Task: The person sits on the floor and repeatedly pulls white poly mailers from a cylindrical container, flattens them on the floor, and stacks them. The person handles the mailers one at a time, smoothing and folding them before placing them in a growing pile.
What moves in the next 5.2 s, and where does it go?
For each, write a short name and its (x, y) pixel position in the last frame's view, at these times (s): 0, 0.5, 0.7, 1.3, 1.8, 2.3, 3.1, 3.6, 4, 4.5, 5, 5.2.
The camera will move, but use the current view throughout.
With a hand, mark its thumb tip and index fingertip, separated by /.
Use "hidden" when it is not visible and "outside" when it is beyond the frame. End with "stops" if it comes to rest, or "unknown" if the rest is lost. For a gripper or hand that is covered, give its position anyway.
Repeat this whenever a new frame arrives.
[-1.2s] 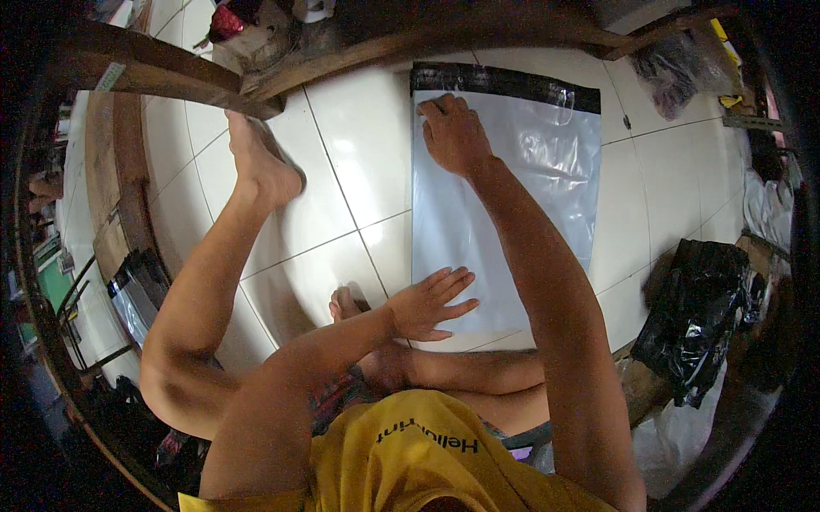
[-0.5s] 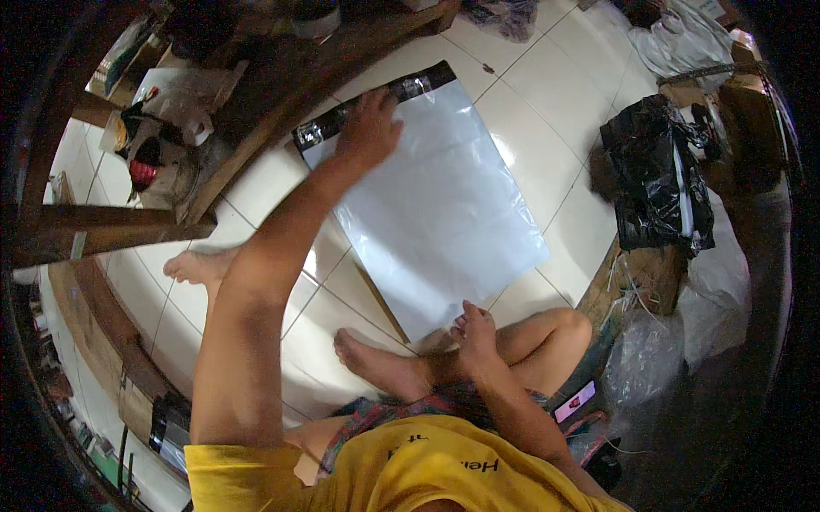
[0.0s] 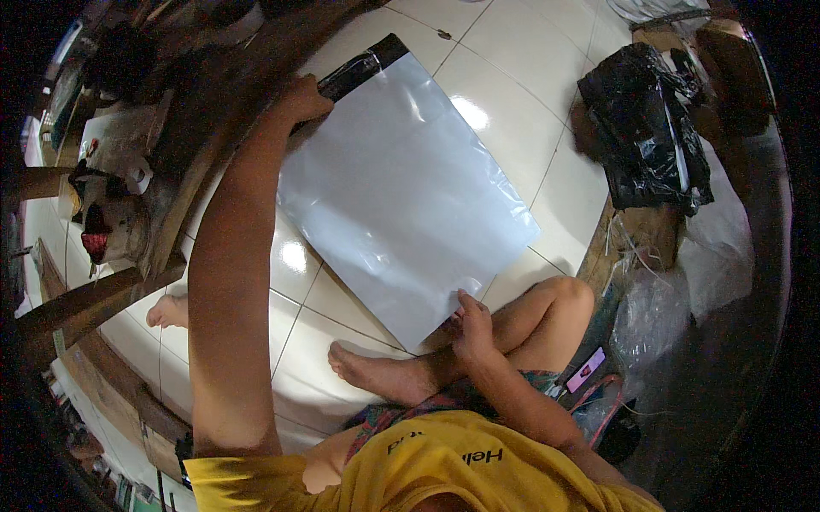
stack of white poly mailers with black flaps: (400, 198) (403, 198) (402, 195) (410, 198) (408, 203) (403, 202) (389, 212) (357, 230) (371, 211) (397, 228) (402, 194) (392, 226)
left hand: (333, 107)/(317, 86) (335, 100)/(323, 96) (318, 111)/(303, 104) (325, 224)/(322, 226) (332, 217)/(334, 217) (349, 224)/(357, 222) (342, 209)/(355, 212) (341, 219)/(349, 216) (379, 230)/(345, 222) (400, 293)/(332, 251) (393, 291)/(326, 247) (401, 290)/(331, 247)
right hand: (466, 291)/(460, 300) (453, 289)/(453, 285) (474, 276)/(479, 268) (504, 190)/(515, 179) (478, 189)/(496, 164) (461, 193)/(476, 167) (406, 195)/(429, 152) (367, 244)/(391, 197) (386, 212)/(405, 171) (494, 340)/(452, 188) (280, 471)/(133, 394) (268, 429)/(119, 270)

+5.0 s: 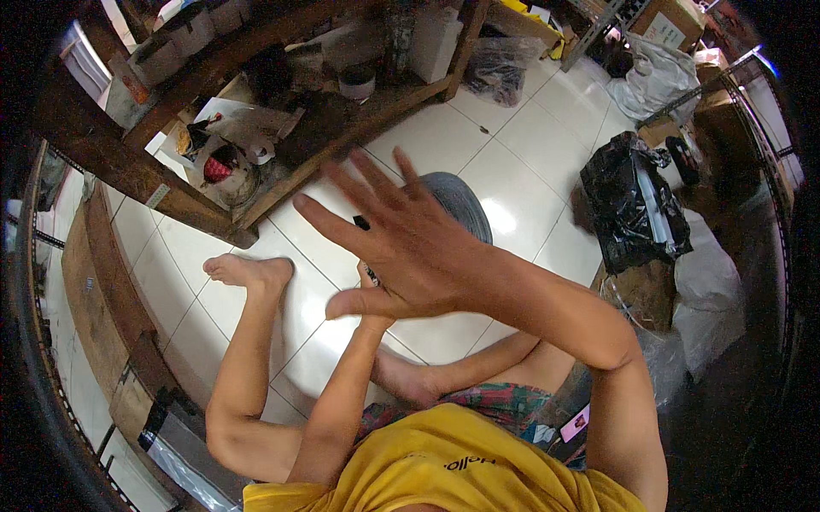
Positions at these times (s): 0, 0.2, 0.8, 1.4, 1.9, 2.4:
stack of white poly mailers with black flaps: (438, 228) (427, 249) (446, 237) (443, 229) (445, 235) (449, 233)
left hand: (419, 300)/(377, 253) (426, 300)/(381, 252) (437, 296)/(386, 245) (433, 284)/(380, 242) (437, 296)/(383, 242) (432, 297)/(377, 243)
right hand: (332, 316)/(302, 183) (366, 239)/(366, 124) (394, 150)/(381, 76) (353, 312)/(319, 186) (413, 208)/(405, 100) (386, 137)/(378, 55)

